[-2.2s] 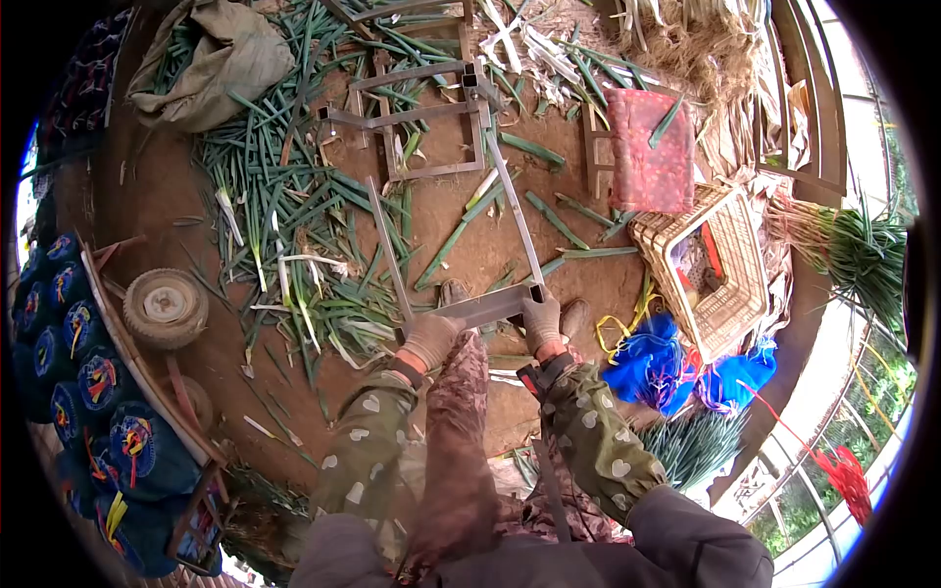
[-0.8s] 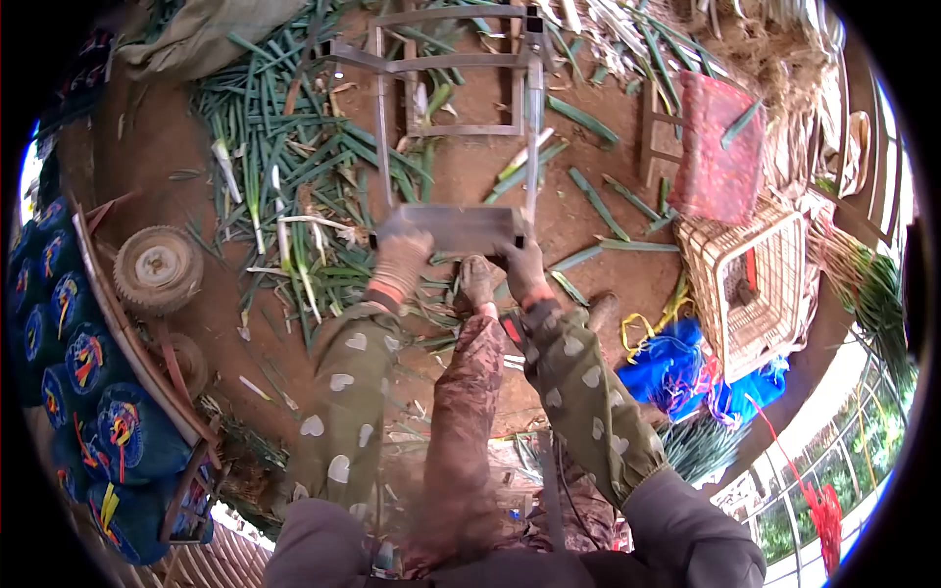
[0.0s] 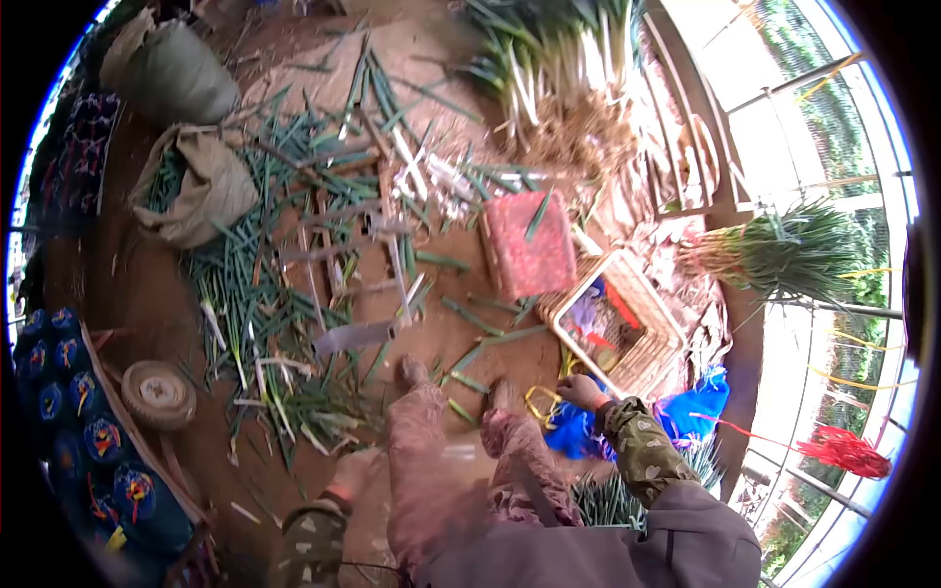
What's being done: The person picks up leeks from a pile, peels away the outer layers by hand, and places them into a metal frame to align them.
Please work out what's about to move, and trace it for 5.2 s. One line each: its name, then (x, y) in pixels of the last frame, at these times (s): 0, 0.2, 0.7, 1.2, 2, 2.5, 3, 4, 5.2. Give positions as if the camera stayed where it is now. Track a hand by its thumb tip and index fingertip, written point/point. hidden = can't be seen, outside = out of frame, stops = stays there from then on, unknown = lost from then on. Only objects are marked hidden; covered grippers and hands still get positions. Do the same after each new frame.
metal frame with end plate: (347, 282) (347, 282) (347, 282) (347, 282) (353, 266) (342, 266) (347, 228) stops
bunch of leeks: hidden hidden hidden hidden hidden hidden (589, 55) (587, 43) (534, 73)
left hand: (384, 462)/(383, 454) (354, 430)/(349, 428) (363, 361)/(359, 347) (342, 364)/(352, 382) (332, 311)/(349, 316) (327, 321)/(334, 325) (460, 172)/(456, 170) (470, 152)/(470, 155) (544, 129)/(513, 112)
right hand: (558, 390)/(560, 387) (600, 353)/(601, 356) (492, 200)/(509, 179) (378, 128)/(370, 97) (384, 110)/(381, 106) (401, 110)/(399, 103) (568, 92)/(589, 74) (584, 73)/(599, 62) (531, 111)/(525, 105)

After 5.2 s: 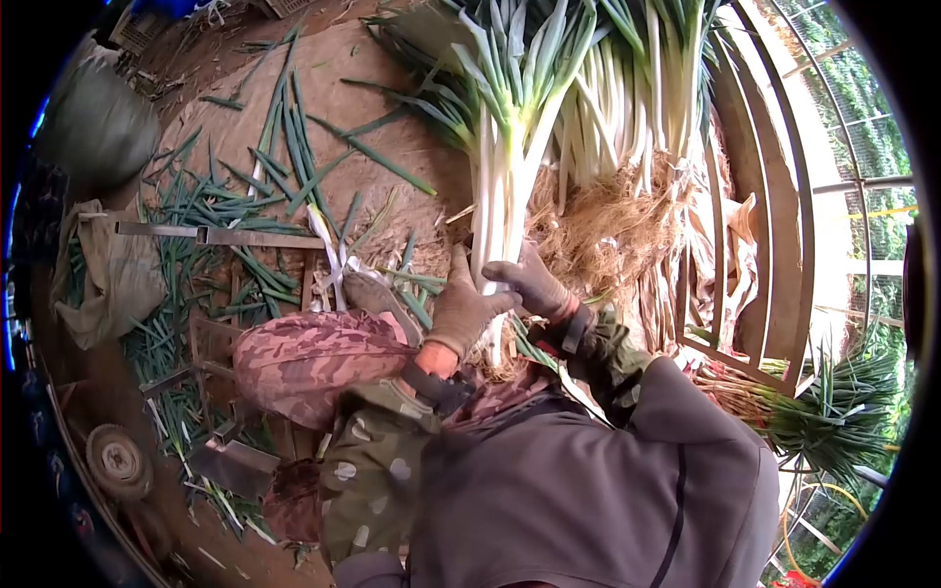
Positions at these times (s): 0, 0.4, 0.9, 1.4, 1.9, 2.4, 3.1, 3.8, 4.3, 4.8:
bunch of leeks: (504, 169) (481, 199) (443, 225) (435, 212) (429, 233) (426, 243) (431, 228) (409, 214) (422, 253) (393, 176)
outer leek leaf: hidden hidden hidden hidden hidden hidden (389, 148) (421, 34) (477, 158) (512, 250)
left hand: (517, 299)/(458, 241) (476, 289)/(478, 278) (468, 327)/(465, 314) (464, 324)/(457, 310) (458, 325)/(447, 315) (468, 333)/(453, 315) (472, 332)/(453, 309) (459, 324)/(456, 304) (461, 333)/(461, 313) (434, 341)/(438, 323)
right hand: (488, 270)/(480, 239) (470, 229)/(463, 224) (443, 245)/(447, 263) (468, 192)/(488, 211) (644, 112)/(627, 124) (416, 253)/(394, 206) (382, 212)/(406, 184) (415, 94)/(433, 95) (496, 266)/(471, 275) (392, 246)/(403, 243)

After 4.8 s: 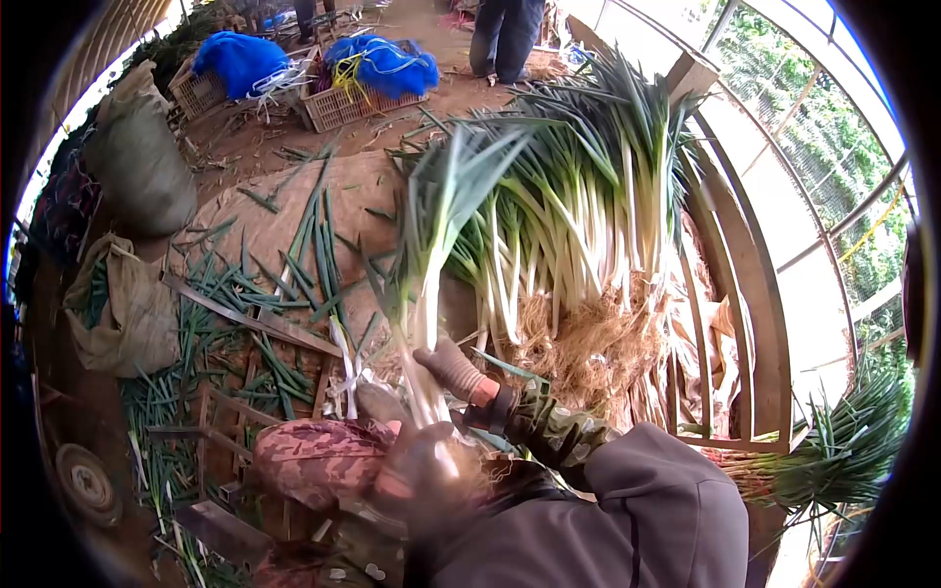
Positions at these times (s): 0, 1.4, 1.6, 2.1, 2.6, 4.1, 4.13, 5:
bunch of leeks: (423, 294) (415, 334) (413, 331) (423, 323) (417, 315) (424, 343) (425, 342) (399, 332)
left hand: (449, 423)/(450, 413) (461, 413)/(466, 407) (449, 401)/(458, 407) (458, 397)/(472, 414) (457, 399)/(462, 406) (456, 394)/(463, 397) (456, 395)/(463, 397) (423, 377)/(411, 383)
right hand: (413, 353)/(421, 354) (442, 380)/(433, 375) (447, 382)/(439, 368) (569, 263)/(597, 245) (569, 270)/(586, 257) (465, 367)/(457, 378) (464, 368)/(458, 376) (426, 344)/(418, 343)

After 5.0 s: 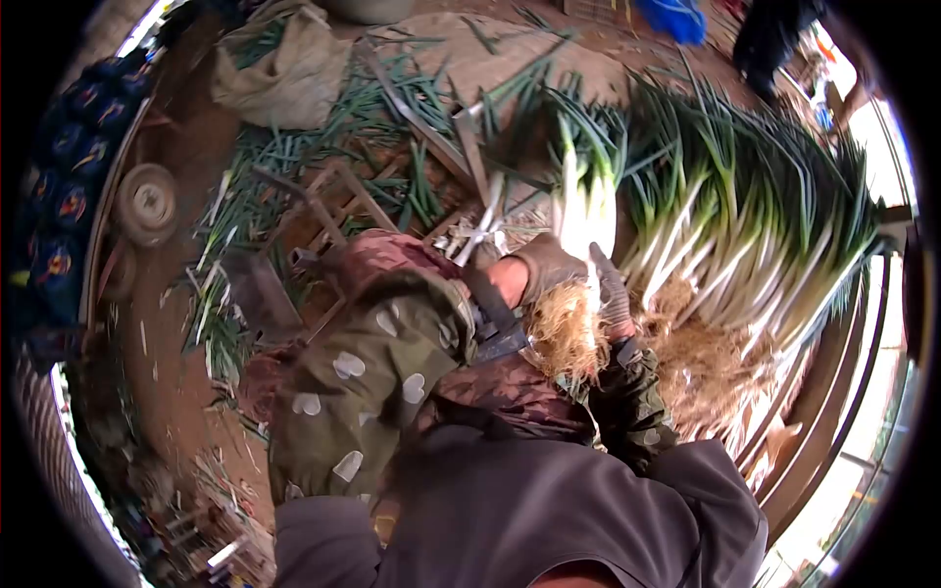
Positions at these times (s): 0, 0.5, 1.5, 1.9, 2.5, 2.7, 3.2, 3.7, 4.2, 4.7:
bunch of leeks: (584, 220) (362, 115) (354, 170) (361, 185) (338, 199) (334, 196) (324, 203) (339, 204) (339, 204) (339, 213)
left hand: (588, 274)/(566, 271) (376, 109)/(383, 100) (221, 279)/(225, 276) (277, 377)/(292, 375) (312, 246)/(318, 246) (300, 240)/(310, 242) (305, 278)/(304, 274) (326, 287)/(317, 274) (331, 298)/(323, 289) (331, 298)/(324, 292)
right hand: (602, 248)/(586, 244) (366, 103)/(357, 109) (359, 207)/(366, 212) (423, 227)/(423, 219) (372, 202)/(360, 196) (369, 196)/(358, 190) (345, 210)/(335, 205) (366, 234)/(354, 226) (340, 220)/(332, 212) (362, 235)/(353, 232)

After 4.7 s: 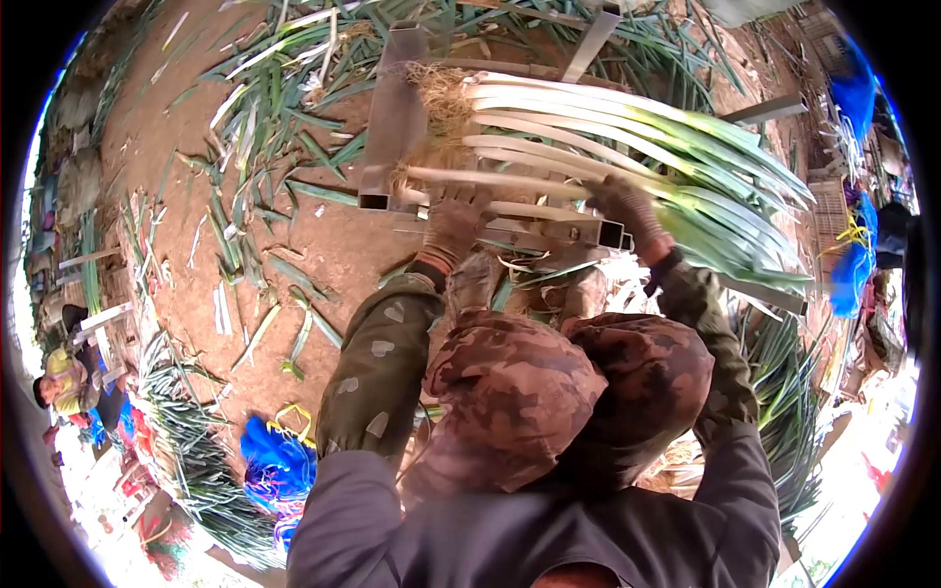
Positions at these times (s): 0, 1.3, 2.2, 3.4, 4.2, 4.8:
bunch of leeks: (603, 159) (659, 162) (622, 161) (628, 154) (643, 151) (635, 153)
left hand: (489, 217)/(487, 200) (485, 194)/(472, 197) (492, 189)/(485, 174) (480, 185)/(475, 176) (472, 187)/(466, 169) (494, 179)/(480, 146)
right hand: (593, 201)/(585, 184) (621, 209)/(628, 183) (580, 186)/(575, 167) (580, 196)/(578, 175) (554, 188)/(548, 172) (660, 211)/(671, 187)

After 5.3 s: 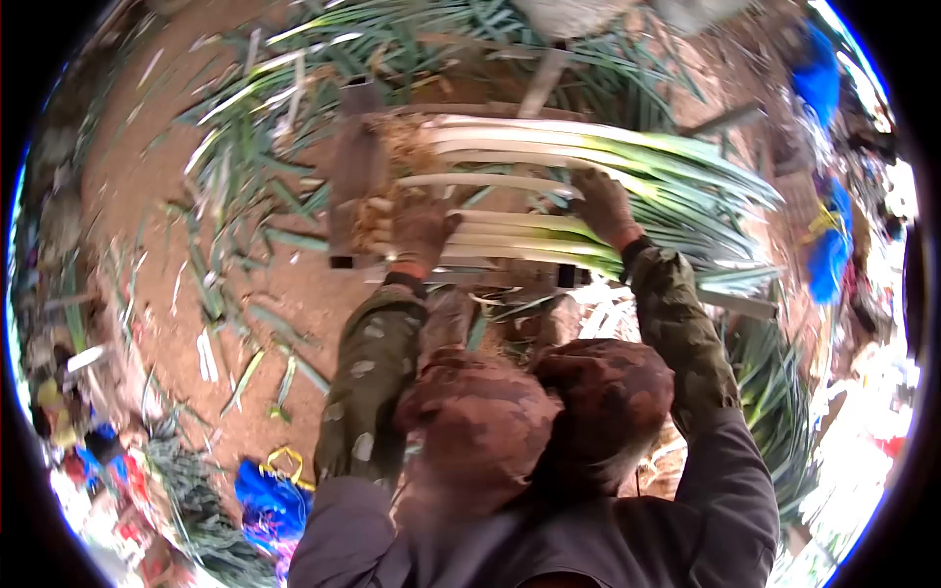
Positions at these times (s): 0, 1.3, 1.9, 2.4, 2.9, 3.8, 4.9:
bunch of leeks: (559, 191) (586, 198) (598, 187) (595, 188) (585, 185) (563, 195) (536, 184)
left hand: (458, 216)/(444, 204) (472, 199)/(459, 181) (462, 198)/(452, 202) (460, 201)/(451, 202) (467, 191)/(457, 172) (464, 186)/(453, 189) (455, 189)/(450, 178)
right hand: (561, 205)/(571, 182) (546, 210)/(537, 199) (619, 184)/(623, 174) (611, 187)/(610, 170) (566, 206)/(554, 203) (595, 178)/(598, 166) (528, 189)/(525, 180)

